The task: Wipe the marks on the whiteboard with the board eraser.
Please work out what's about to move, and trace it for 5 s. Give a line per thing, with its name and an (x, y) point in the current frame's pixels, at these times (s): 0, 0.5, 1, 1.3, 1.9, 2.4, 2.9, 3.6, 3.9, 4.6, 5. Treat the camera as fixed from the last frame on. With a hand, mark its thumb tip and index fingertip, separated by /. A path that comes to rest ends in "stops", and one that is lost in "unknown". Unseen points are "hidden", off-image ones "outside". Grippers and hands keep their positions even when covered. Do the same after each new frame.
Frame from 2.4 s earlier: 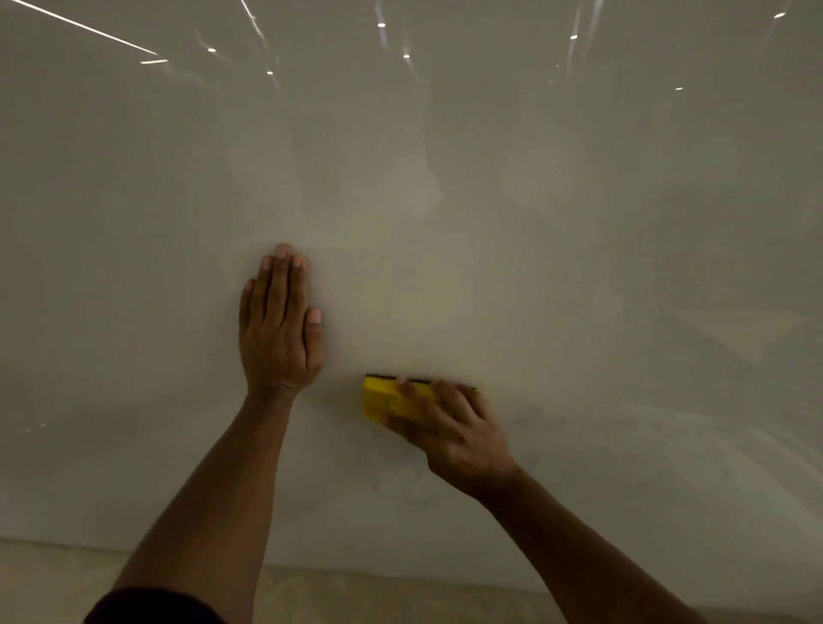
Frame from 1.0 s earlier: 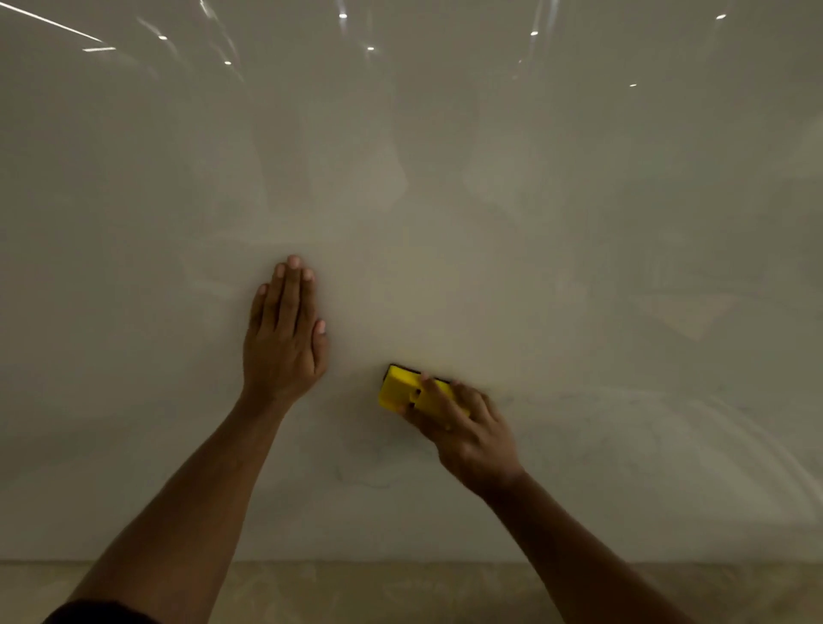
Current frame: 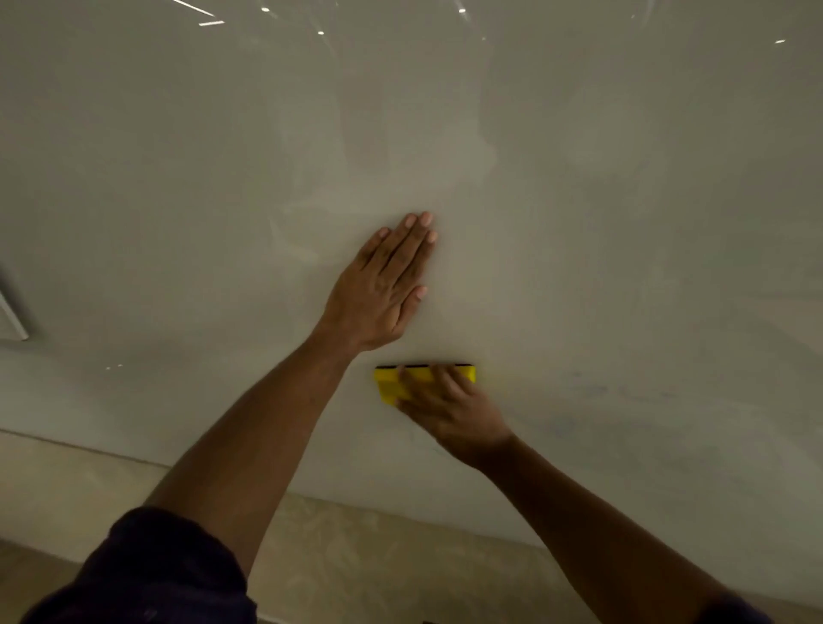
yellow board eraser: (426, 382) (394, 374) (487, 384) (558, 402) (557, 417) (588, 413) (733, 406) outside outside outside outside
left hand: (418, 279)/(423, 226) (420, 280)/(425, 227) (431, 281)/(425, 228) (484, 301)/(503, 252) (548, 302)/(582, 259) (651, 303)/(716, 277) (649, 306)/(731, 270) (739, 319)/(807, 275) (789, 329)/outside (796, 333)/outside outside
right hand: (421, 401)/(401, 395) (384, 390)/(372, 392) (494, 395)/(463, 388) (574, 417)/(534, 405) (572, 444)/(528, 416) (606, 434)/(576, 405) (701, 414)/(726, 385) (793, 438)/(804, 410) outside outside outside

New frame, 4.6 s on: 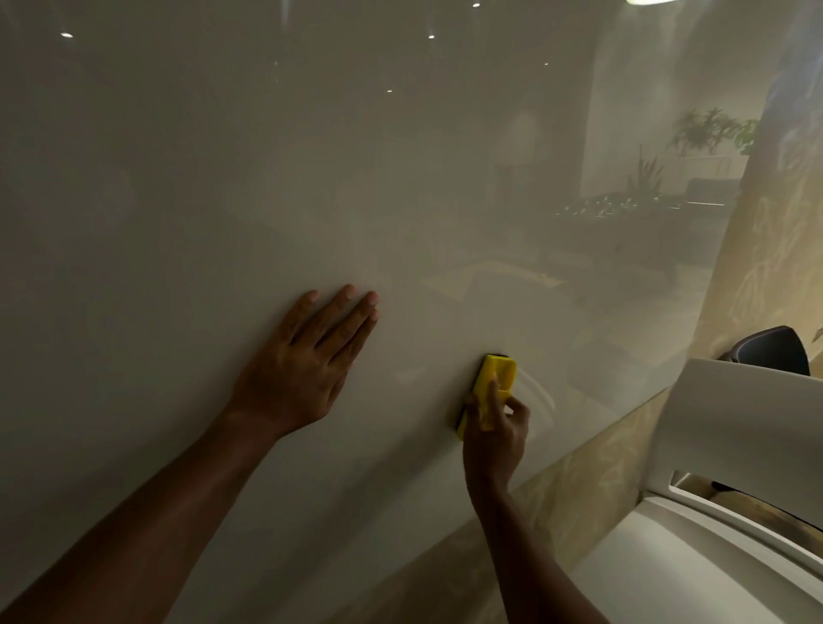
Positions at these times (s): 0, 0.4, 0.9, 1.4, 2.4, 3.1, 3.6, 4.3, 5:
yellow board eraser: (487, 395) (471, 402) (449, 431) (458, 412) (452, 430) (341, 471) (438, 454) (341, 481) (262, 495)
left hand: (347, 349)/(370, 299) (377, 351)/(399, 302) (402, 356)/(423, 309) (402, 356)/(426, 309) (351, 333)/(394, 299) (347, 341)/(390, 306) (318, 373)/(358, 334) (243, 406)/(295, 374) (120, 447)/(167, 394)
right hand: (465, 406)/(482, 381) (455, 424)/(467, 395) (429, 455)/(447, 422) (446, 428)/(464, 399) (425, 438)/(453, 405) (329, 494)/(321, 464) (406, 474)/(433, 432) (318, 507)/(335, 460) (262, 527)/(227, 509)

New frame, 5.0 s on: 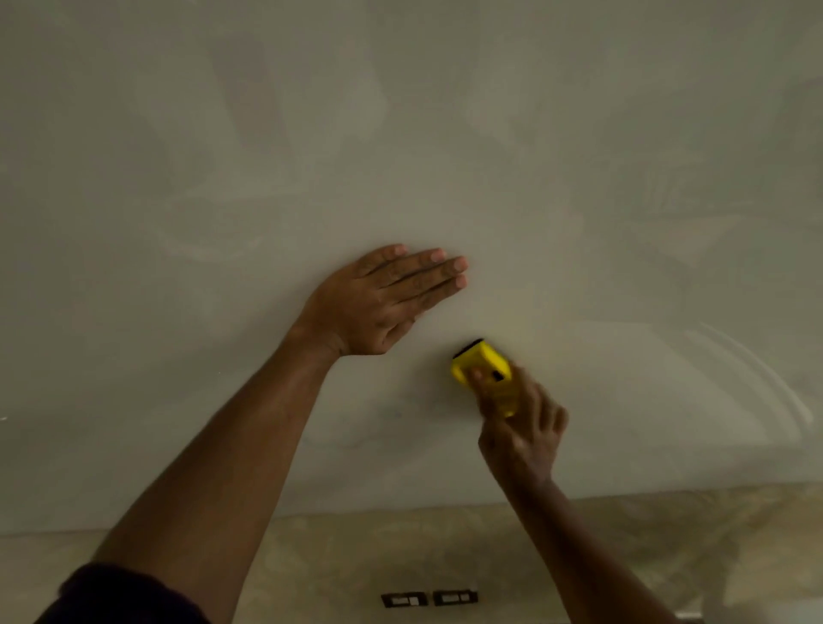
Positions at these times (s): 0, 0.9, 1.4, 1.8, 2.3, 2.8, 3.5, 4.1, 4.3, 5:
yellow board eraser: (492, 380) (375, 418) (299, 419) (318, 435) (345, 464) (387, 454) (466, 439) (443, 464) (408, 474) (612, 440)
left hand: (413, 301)/(458, 267) (323, 314)/(337, 270) (315, 318)/(333, 276) (311, 321)/(316, 276) (299, 342)/(289, 297) (303, 344)/(288, 298) (412, 336)/(434, 296) stops
right hand: (486, 405)/(465, 379) (371, 435)/(352, 433) (292, 442)/(280, 444) (313, 458)/(310, 461) (340, 503)/(343, 493) (391, 466)/(373, 467) (469, 450)/(447, 442) (447, 467)/(427, 458) (410, 481)/(409, 477) (596, 441)/(649, 423)

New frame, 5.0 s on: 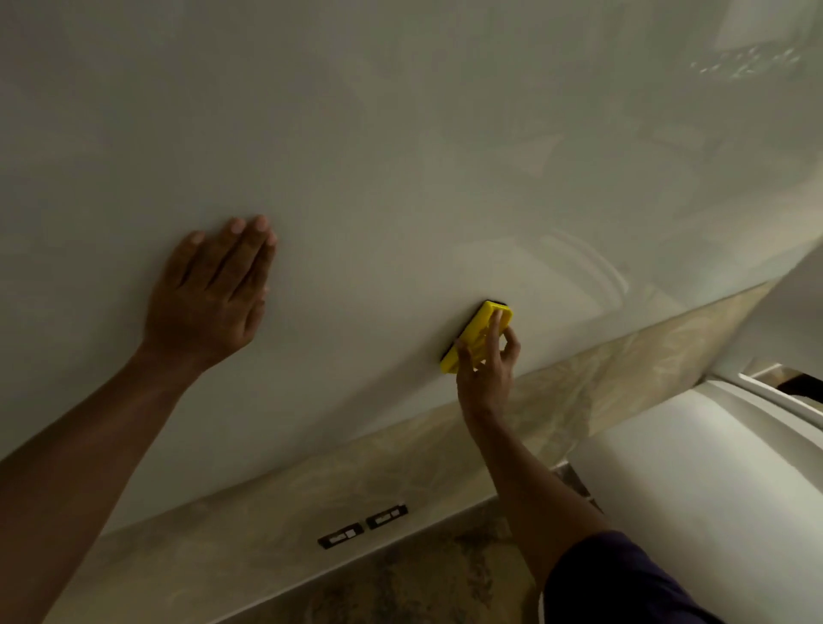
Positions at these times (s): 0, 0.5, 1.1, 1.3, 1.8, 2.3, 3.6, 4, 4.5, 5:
yellow board eraser: (476, 338) (425, 370) (505, 328) (436, 354) (571, 282) (481, 344) (390, 356) (318, 376) (155, 444) (224, 438)
left hand: (255, 278)/(258, 226) (435, 243)/(478, 208) (451, 237)/(493, 207) (460, 237)/(501, 205) (501, 234)/(548, 216) (532, 220)/(580, 201) (262, 300)/(315, 278) (182, 308)/(237, 286) (146, 321)/(160, 281) (152, 329)/(148, 281)
right hand: (463, 343)/(502, 316) (420, 362)/(446, 358) (508, 320)/(525, 323) (432, 343)/(448, 345) (578, 270)/(594, 273) (479, 336)/(490, 335) (382, 355)/(416, 343) (293, 394)/(305, 364) (149, 463)/(138, 455) (232, 456)/(230, 450)

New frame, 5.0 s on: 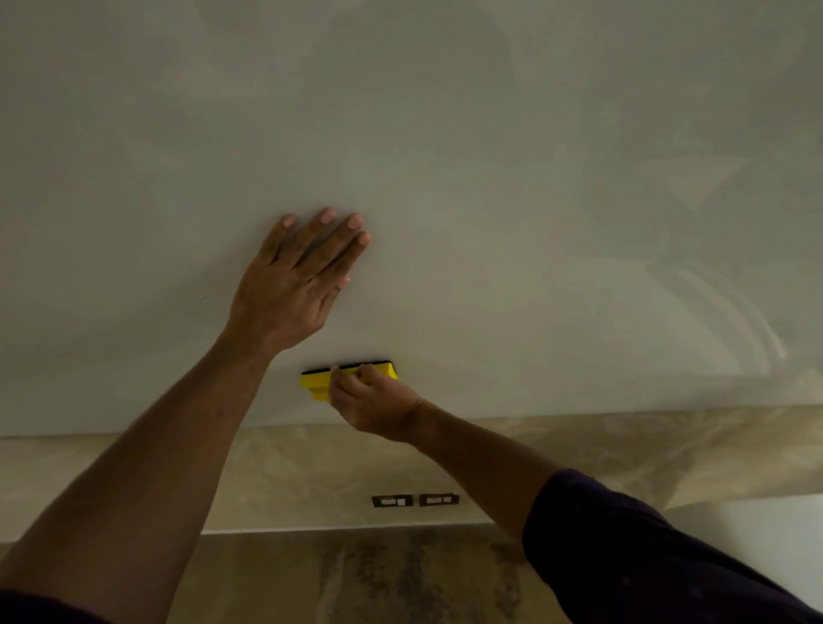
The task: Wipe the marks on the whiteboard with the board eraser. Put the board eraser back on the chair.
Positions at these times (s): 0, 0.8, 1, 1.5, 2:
yellow board eraser: (350, 380) (576, 426) (639, 477) outside outside
left hand: (337, 266)/(352, 222) (547, 468)/(560, 412) (621, 503)/(640, 453) (760, 599)/(809, 566) outside
right hand: (354, 398)/(352, 392) (606, 460)/(571, 423) (658, 532)/(653, 472) outside outside

